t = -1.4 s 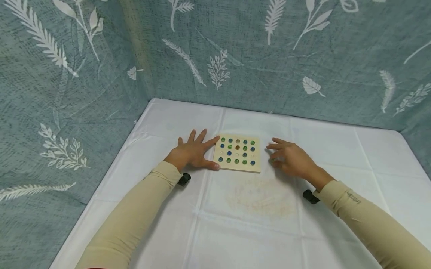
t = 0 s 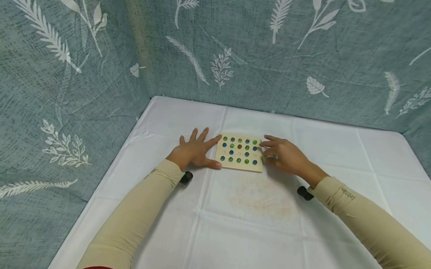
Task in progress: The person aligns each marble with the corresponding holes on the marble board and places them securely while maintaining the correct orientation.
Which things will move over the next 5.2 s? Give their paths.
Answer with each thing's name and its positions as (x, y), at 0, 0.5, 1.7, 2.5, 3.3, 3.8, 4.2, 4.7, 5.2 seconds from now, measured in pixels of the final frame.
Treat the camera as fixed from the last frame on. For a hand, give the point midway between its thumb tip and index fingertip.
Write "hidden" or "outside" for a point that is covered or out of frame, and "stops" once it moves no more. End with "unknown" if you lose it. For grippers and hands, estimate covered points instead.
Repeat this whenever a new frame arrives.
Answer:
yellow-green glass marble: (263, 158) (259, 157) hidden hidden hidden (221, 153) stops
right hand: (255, 158) (250, 155) (238, 154) (224, 152) (213, 154) (214, 151) (207, 153) (214, 150) (243, 144)

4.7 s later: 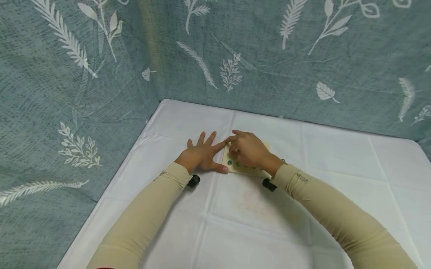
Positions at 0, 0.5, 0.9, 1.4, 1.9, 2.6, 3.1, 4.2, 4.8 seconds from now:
clear grayish glass marble: (284, 161) (284, 161) (284, 161) (284, 161) (282, 161) (278, 160) (273, 160) (266, 160) (266, 159)
right hand: (222, 153) (251, 148) (269, 154) (272, 161) (270, 160) (265, 158) (260, 158) (254, 161) (253, 159)

